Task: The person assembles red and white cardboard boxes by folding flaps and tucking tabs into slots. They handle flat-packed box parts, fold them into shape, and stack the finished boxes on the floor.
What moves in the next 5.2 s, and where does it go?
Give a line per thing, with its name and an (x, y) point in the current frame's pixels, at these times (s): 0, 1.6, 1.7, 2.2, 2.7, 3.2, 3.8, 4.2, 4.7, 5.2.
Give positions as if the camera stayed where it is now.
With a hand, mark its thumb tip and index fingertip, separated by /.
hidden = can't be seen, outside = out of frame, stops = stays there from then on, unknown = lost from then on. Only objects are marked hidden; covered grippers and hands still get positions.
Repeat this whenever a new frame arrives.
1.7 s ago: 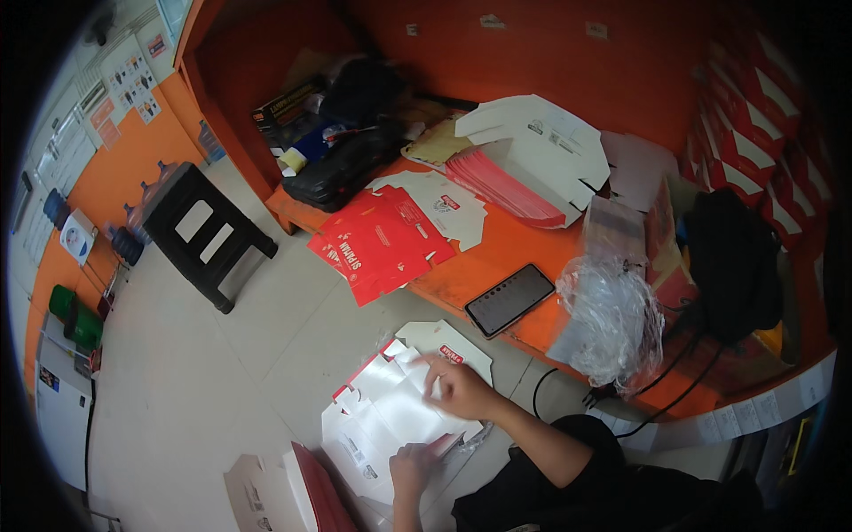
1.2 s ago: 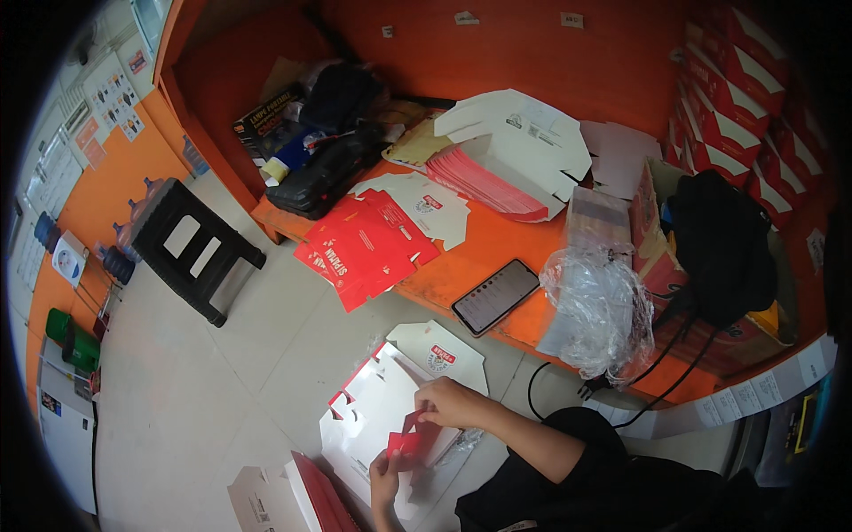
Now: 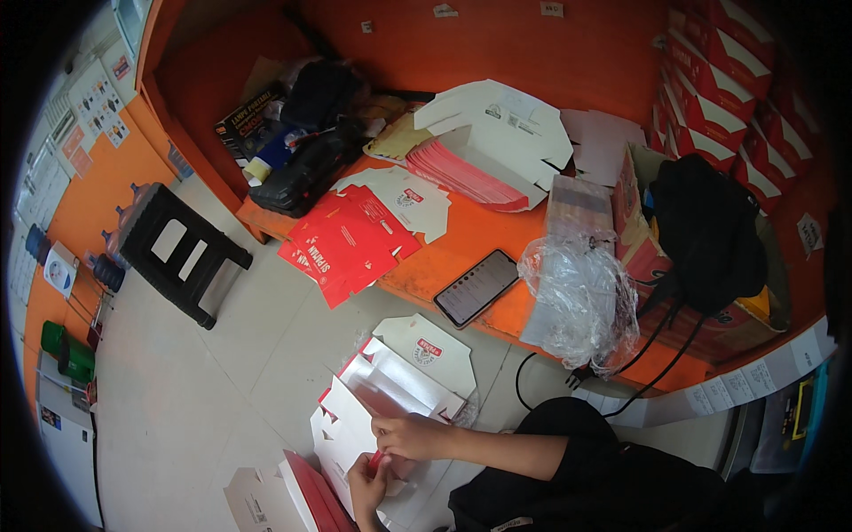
red and white cardboard box: (370, 432) (295, 427) (295, 430) (307, 438) (302, 451) (293, 442) (250, 417) (297, 495) (291, 510) (291, 510)
red and white cardboard box: (415, 372) (415, 372) (415, 372) (415, 372) (415, 372) (415, 372) (415, 372) (415, 372) (404, 370) (395, 384)
left hand: (382, 456)/(385, 465) (302, 485)/(300, 481) (300, 486)/(300, 482) (293, 482)/(293, 472) (313, 478)/(303, 470) (325, 475)/(314, 467) (417, 430)/(405, 418) (435, 433)/(429, 432) (421, 428)/(415, 423) (392, 438)/(401, 437)
right hand: (389, 451)/(390, 450) (346, 445)/(347, 431) (346, 449)/(347, 439) (342, 458)/(350, 457) (336, 470)/(345, 469) (337, 470)/(344, 463) (260, 469)/(249, 461) outside/(310, 527) (422, 432)/(395, 414) (415, 407)/(410, 398)

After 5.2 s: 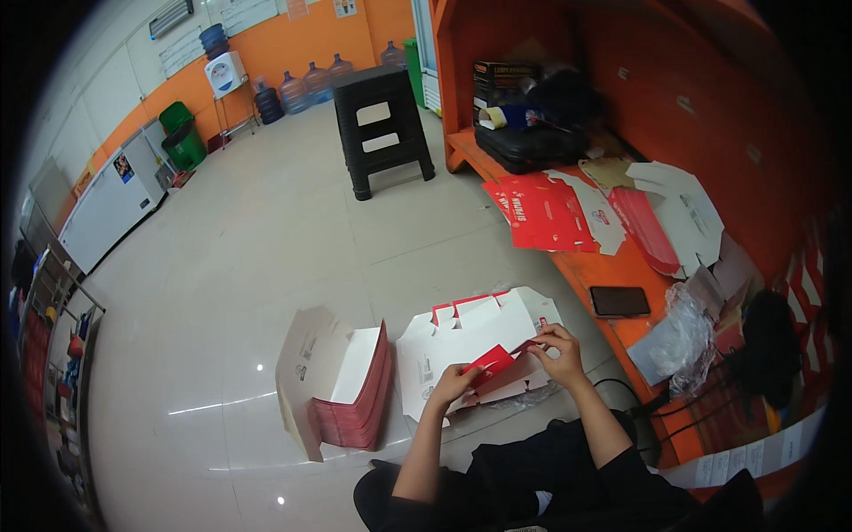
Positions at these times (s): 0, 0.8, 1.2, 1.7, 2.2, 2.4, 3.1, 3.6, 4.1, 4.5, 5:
red and white cardboard box: (477, 346) (477, 350) (457, 331) (460, 320) (447, 311) (443, 315) (344, 364) stops
red and white cardboard box: hidden (518, 346) (518, 346) (518, 346) (518, 346) (518, 346) (518, 346) (472, 353) (492, 334) stops
left hand: (482, 368)/(482, 375) (474, 349)/(484, 367) (443, 339)/(460, 337) (436, 339)/(431, 329) (468, 350)/(459, 336) (467, 346)/(452, 328) (497, 396)/(494, 394) (500, 394)/(486, 396) (475, 378)/(475, 372) (491, 388)/(477, 368) (479, 377)/(477, 366)
right hand: (531, 349)/(533, 341) (507, 382)/(503, 373) (483, 413)/(442, 424) (495, 348)/(505, 345) (483, 345)/(492, 340) (456, 319)/(455, 309) (330, 407)/(332, 391) (521, 374)/(517, 344) (534, 384)/(531, 367) (527, 370)/(530, 355) (511, 349)/(513, 345)

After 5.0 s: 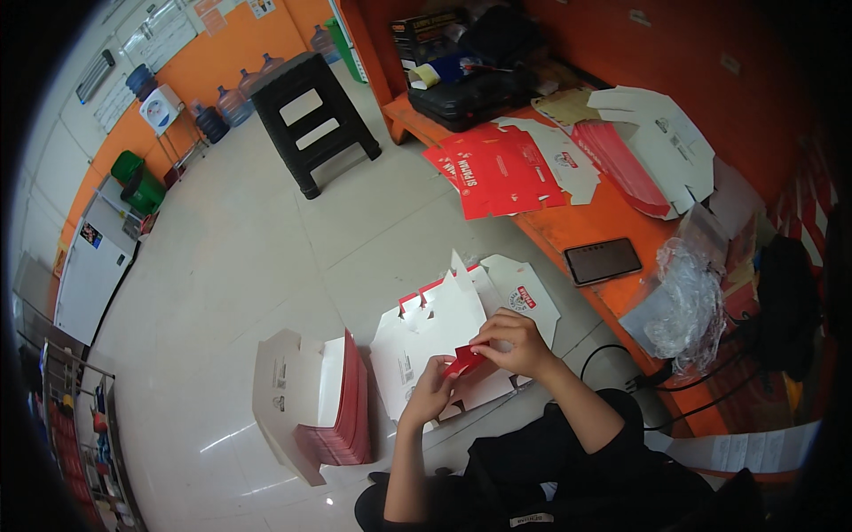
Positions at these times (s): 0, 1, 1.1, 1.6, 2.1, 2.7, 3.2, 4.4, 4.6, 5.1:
red and white cardboard box: (442, 335) (368, 335) (347, 332) (334, 363) (366, 324) (321, 383) stops
red and white cardboard box: (522, 295) (522, 295) (522, 295) (522, 295) (522, 295) (477, 336) (451, 348) (430, 353) (430, 353) (419, 341)
left hand: (456, 374)/(454, 361) (358, 368)/(380, 340) (350, 374)/(362, 350) (362, 388)/(347, 376) (386, 369)/(391, 353) (525, 380)/(523, 369) (474, 372)/(469, 372) (482, 377)/(477, 364) (470, 371)/(471, 362) (405, 359)/(426, 344)
right hand: (480, 347)/(480, 342) (445, 421)/(413, 442) (449, 405)/(429, 410) (404, 383)/(424, 384) (358, 356)/(366, 328) (321, 425)/(318, 412) (522, 381)/(504, 344) (494, 367)/(492, 363) (488, 371)/(483, 365) (464, 433)/(430, 459)

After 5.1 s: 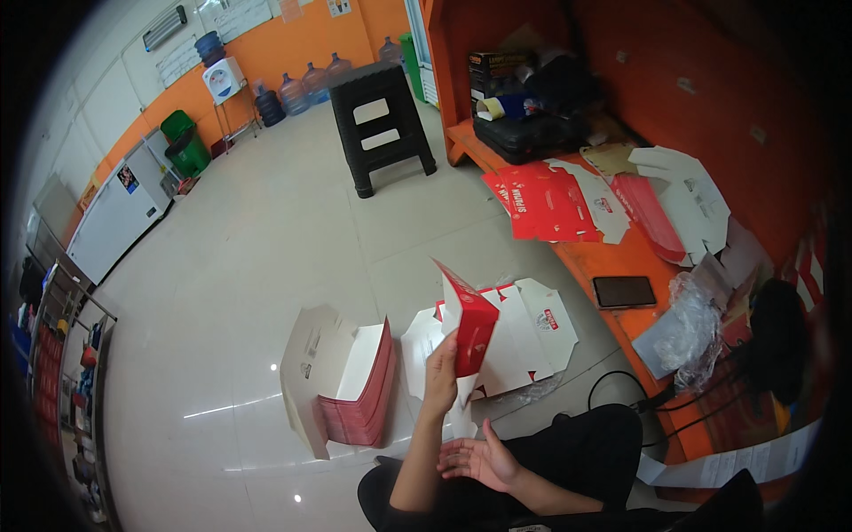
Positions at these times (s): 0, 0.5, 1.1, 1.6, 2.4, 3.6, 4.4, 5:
red and white cardboard box: (466, 326) (444, 329) (455, 307) (443, 324) (373, 278) (350, 364) stops
red and white cardboard box: (516, 339) (516, 339) (516, 339) (516, 339) (516, 339) (463, 345) (462, 349) (450, 342)
left hand: (450, 341)/(468, 332) (422, 340)/(423, 327) (437, 344)/(439, 341) (445, 349)/(443, 348) (508, 388)/(506, 373) (493, 364)/(489, 364) (484, 355)/(491, 363) (494, 371)/(491, 375)
right hand: (485, 422)/(447, 443) (507, 349)/(506, 338) (488, 352)/(496, 351) (477, 358)/(483, 360) (354, 329)/(347, 322) (534, 355)/(537, 342) (533, 324)/(536, 319) (509, 357)/(506, 353)

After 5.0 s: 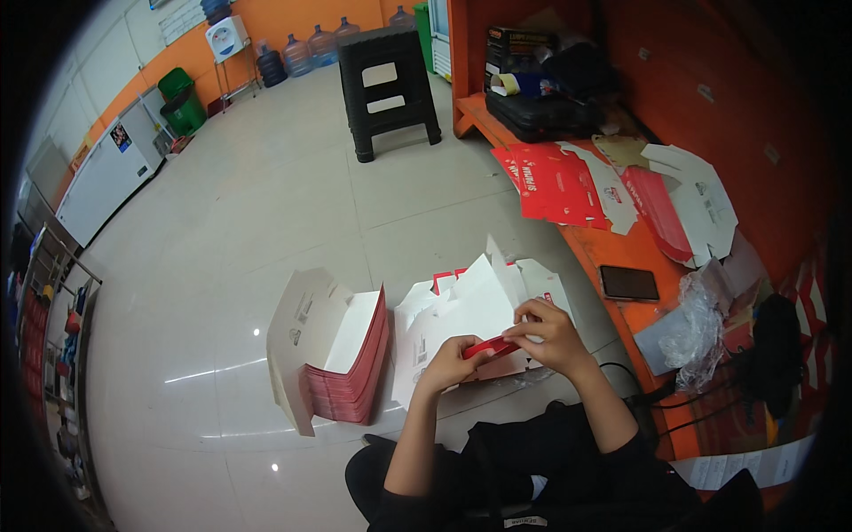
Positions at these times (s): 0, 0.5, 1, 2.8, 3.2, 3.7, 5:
red and white cardboard box: (463, 319) (484, 315) (444, 270) (428, 302) (441, 287) (434, 247) (336, 337)
left hand: (494, 352)/(489, 356) (457, 313)/(476, 317) (431, 312)/(432, 306) (451, 329)/(443, 318) (456, 325)/(454, 313) (485, 333)/(478, 317) (511, 368)/(500, 362)
right hand: (513, 339)/(511, 334) (469, 427)/(459, 419) (496, 349)/(490, 343) (467, 330)/(470, 339) (473, 319)/(469, 309) (388, 287)/(393, 283) (444, 377)/(440, 341)

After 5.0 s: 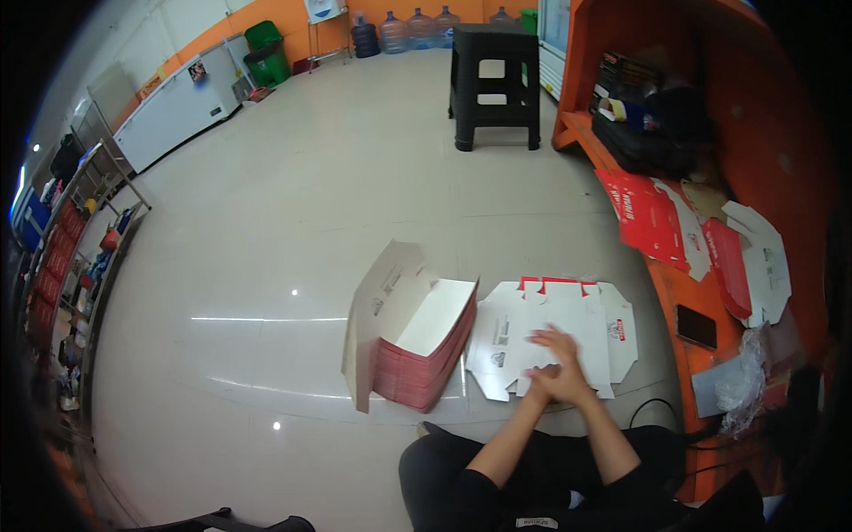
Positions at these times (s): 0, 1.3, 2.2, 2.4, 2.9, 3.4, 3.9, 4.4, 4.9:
red and white cardboard box: (550, 338) (563, 334) (567, 309) (589, 298) (586, 277) (493, 245) (428, 310) stops
red and white cardboard box: hidden (699, 333) (699, 333) (699, 333) (699, 333) (699, 333) (699, 333) (646, 332) (763, 333)
left hand: (578, 385)/(569, 377) (588, 382)/(584, 379) (558, 314)/(561, 311) (561, 315)/(557, 306) (577, 331)/(574, 321) (579, 385)/(578, 362) (562, 384)/(563, 374) (559, 376)/(557, 372) (564, 354)/(562, 361)
right hand: (531, 378)/(538, 341) (606, 372)/(612, 367) (609, 374)/(595, 369) (624, 344)/(625, 344) (611, 322)/(610, 324) (452, 292)/(447, 283) (436, 348)/(432, 327) (598, 388)/(604, 358) (611, 343)/(620, 334)

